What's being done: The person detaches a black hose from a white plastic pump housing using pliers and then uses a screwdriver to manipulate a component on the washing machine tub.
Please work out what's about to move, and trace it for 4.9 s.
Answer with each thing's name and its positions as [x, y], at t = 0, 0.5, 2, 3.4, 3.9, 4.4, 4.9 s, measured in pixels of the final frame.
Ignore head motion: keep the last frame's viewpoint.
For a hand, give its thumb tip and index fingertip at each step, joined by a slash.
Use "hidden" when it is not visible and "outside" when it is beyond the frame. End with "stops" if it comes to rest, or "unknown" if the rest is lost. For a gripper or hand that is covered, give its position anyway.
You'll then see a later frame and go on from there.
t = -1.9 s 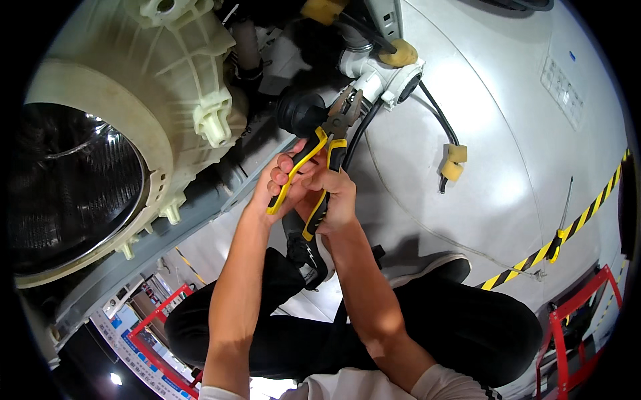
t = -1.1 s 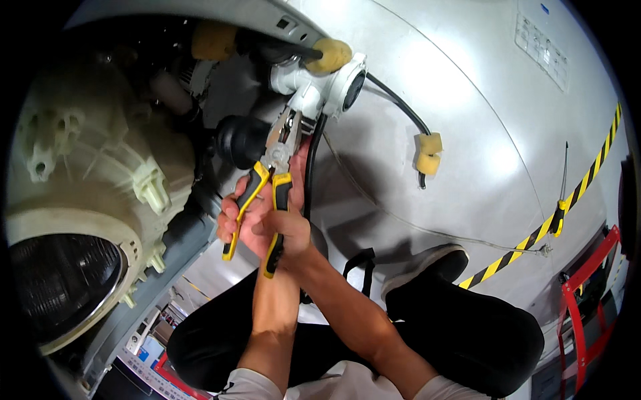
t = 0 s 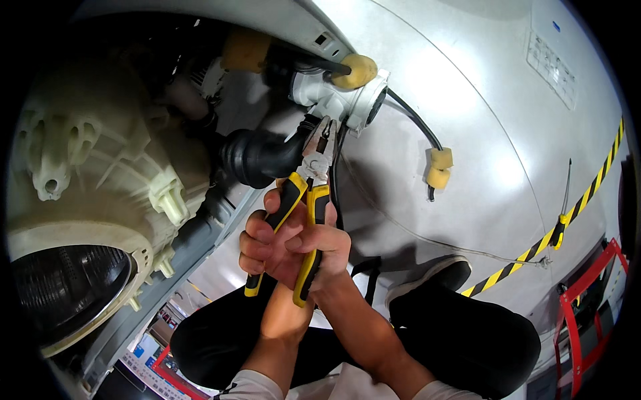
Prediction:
yellow and black pliers: [311, 180] [290, 177] [291, 193] [300, 211] [287, 178] [298, 177] [305, 177]
black rubber bellows hose: [264, 157] [254, 158] [240, 146] [242, 151] [252, 152] [260, 153] [268, 153]
metal spring hose clamp: [322, 126] [303, 116] hidden [325, 140] [317, 137] [309, 134] [301, 131]
left hand: [294, 151]/[300, 133] [288, 151]/[295, 134] [322, 142]/[289, 142] [326, 141]/[296, 145] [324, 139]/[294, 129] [334, 139]/[288, 124] [286, 110]/[291, 113]
right hand: [302, 249]/[276, 201] [273, 235]/[257, 203] [278, 223]/[260, 200] [282, 229]/[260, 199] [275, 219]/[262, 199] [295, 224]/[271, 188] [313, 226]/[279, 181]

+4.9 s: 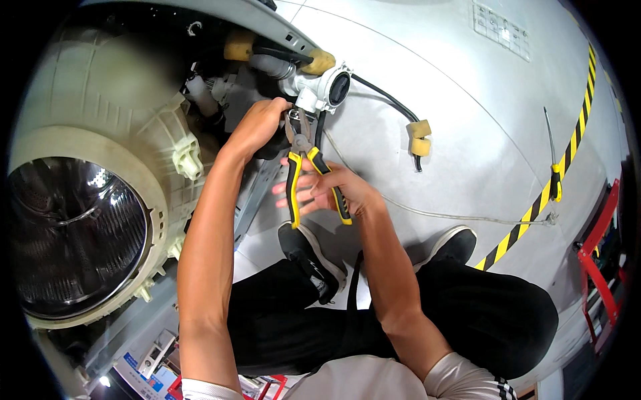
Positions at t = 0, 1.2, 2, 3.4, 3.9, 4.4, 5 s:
yellow and black pliers: [303, 154] [367, 145] [370, 144] [365, 147] [364, 148] [361, 146] [366, 143]
black rubber bellows hose: [272, 144] [253, 134] [257, 133] [251, 133] stops
left hand: [283, 102]/[289, 110] [312, 124]/[293, 123] [324, 119]/[299, 107] [322, 123]/[291, 123] [321, 122]/[291, 125] [317, 120]/[292, 117] [314, 123]/[293, 127]
right hand: [313, 193]/[282, 162] [353, 163]/[348, 141] [354, 162]/[351, 142] [349, 164]/[347, 146] [349, 164]/[346, 146] [344, 164]/[343, 147] [348, 164]/[349, 142]

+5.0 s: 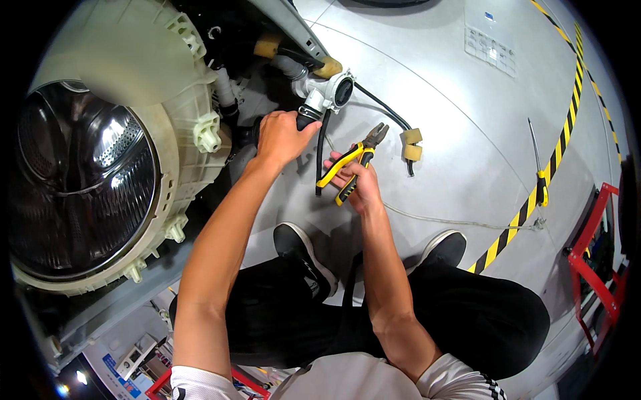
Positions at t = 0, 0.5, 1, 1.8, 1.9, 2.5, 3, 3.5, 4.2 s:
yellow and black pliers: [364, 149] [368, 144] [281, 185] [312, 171] [317, 174] [312, 156] [315, 153] [342, 150] [393, 150]
black rubber bellows hose: [260, 128] [274, 129] stops
left hand: [318, 125]/[299, 128] [303, 147]/[291, 119] [277, 203]/[275, 199] [294, 188]/[303, 182] [298, 190]/[307, 184] [296, 173]/[303, 176] [297, 169]/[299, 163] [311, 99]/[298, 87] [302, 103]/[297, 97]
right hand: [346, 166]/[348, 148] [353, 177]/[342, 137] [283, 218]/[274, 202] [305, 198]/[301, 185] [309, 196]/[307, 185] [318, 172]/[314, 185] [320, 170]/[319, 185] [347, 165]/[338, 183] [395, 162]/[382, 177]

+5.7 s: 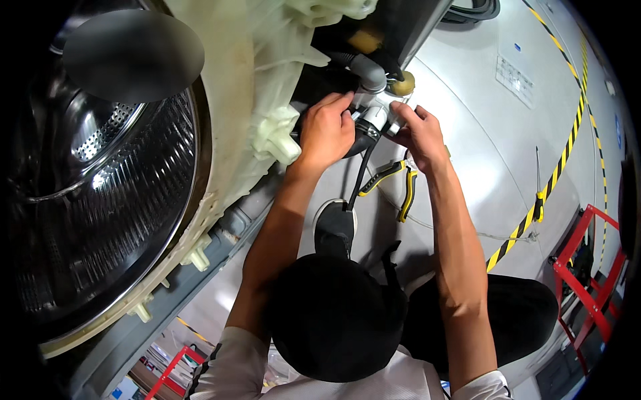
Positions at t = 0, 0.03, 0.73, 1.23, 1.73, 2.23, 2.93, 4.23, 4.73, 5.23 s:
yellow and black pliers: [405, 168] [405, 168] [405, 168] [405, 168] [405, 168] [405, 168] [405, 168] [407, 167] [428, 162] [346, 163]
left hand: [346, 112]/[351, 96] [346, 110]/[350, 95] [346, 100]/[341, 92] [348, 102]/[344, 93] [345, 101]/[341, 94] [349, 90]/[347, 84] [352, 91]/[346, 86] [379, 202]/[372, 191] [397, 210]/[393, 192] [319, 194]/[323, 188]
right hand: [394, 103]/[393, 106] [394, 104]/[394, 107] [396, 98]/[395, 108] [396, 99]/[394, 106] [396, 98]/[396, 107] [396, 97]/[394, 105] [393, 97]/[391, 103] [406, 183]/[411, 182] [429, 184]/[437, 175] [361, 185]/[362, 180]

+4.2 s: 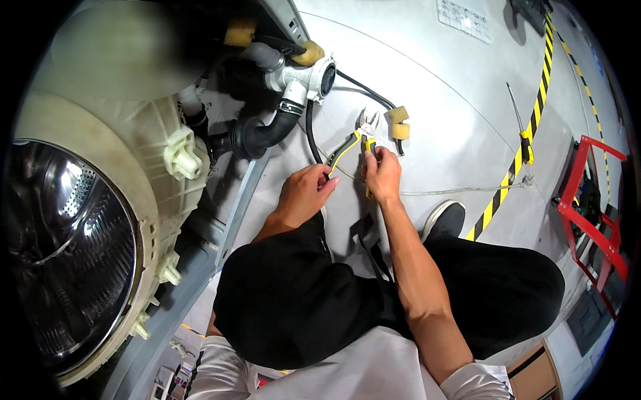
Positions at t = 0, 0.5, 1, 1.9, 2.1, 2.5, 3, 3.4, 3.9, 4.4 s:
yellow and black pliers: [363, 138] [367, 128] [282, 153] [280, 144] [278, 144] [277, 145] [273, 141] [274, 142] stops
left hand: [338, 181]/[329, 171] [343, 187]/[340, 169] [263, 190]/[271, 182] [251, 172]/[250, 168] [250, 174]/[245, 171] [280, 211]/[234, 183] [289, 227]/[229, 176] [291, 228]/[226, 171] [288, 227]/[218, 165] [282, 228]/[221, 169]
right hand: [369, 153]/[376, 151] [374, 151]/[382, 139] [304, 171]/[308, 164] [287, 156]/[264, 153] [284, 153]/[257, 150] [275, 155]/[255, 152] [276, 151]/[250, 145] [270, 154]/[245, 151] [257, 160]/[246, 157] [256, 163]/[248, 158]

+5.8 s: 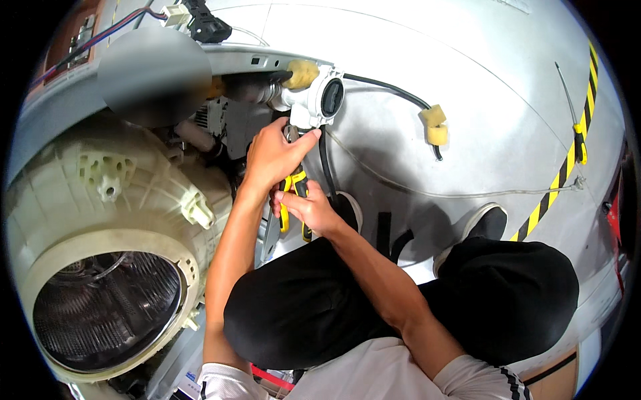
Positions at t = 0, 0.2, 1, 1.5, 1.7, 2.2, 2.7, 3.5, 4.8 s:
yellow and black pliers: [293, 178] [299, 183] [312, 173] [315, 170] [315, 171] [316, 171] [314, 169] stops
black rubber bellows hose: hidden [250, 158] [297, 154] [305, 155] [304, 155] [304, 157] [304, 152] stops
left hand: [314, 135]/[292, 127] [316, 133]/[299, 129] [287, 138]/[292, 122] [295, 138]/[300, 122] [295, 139]/[298, 126] [293, 142]/[296, 126] [296, 137]/[296, 123] [295, 136]/[297, 123] [289, 136]/[295, 121]
right hand: [276, 195]/[275, 196] [283, 197]/[281, 199] [301, 200]/[296, 190] [307, 197]/[300, 187] [307, 197]/[300, 187] [307, 198]/[299, 187] [307, 195]/[299, 186] [306, 196]/[297, 186] [303, 196]/[293, 185]

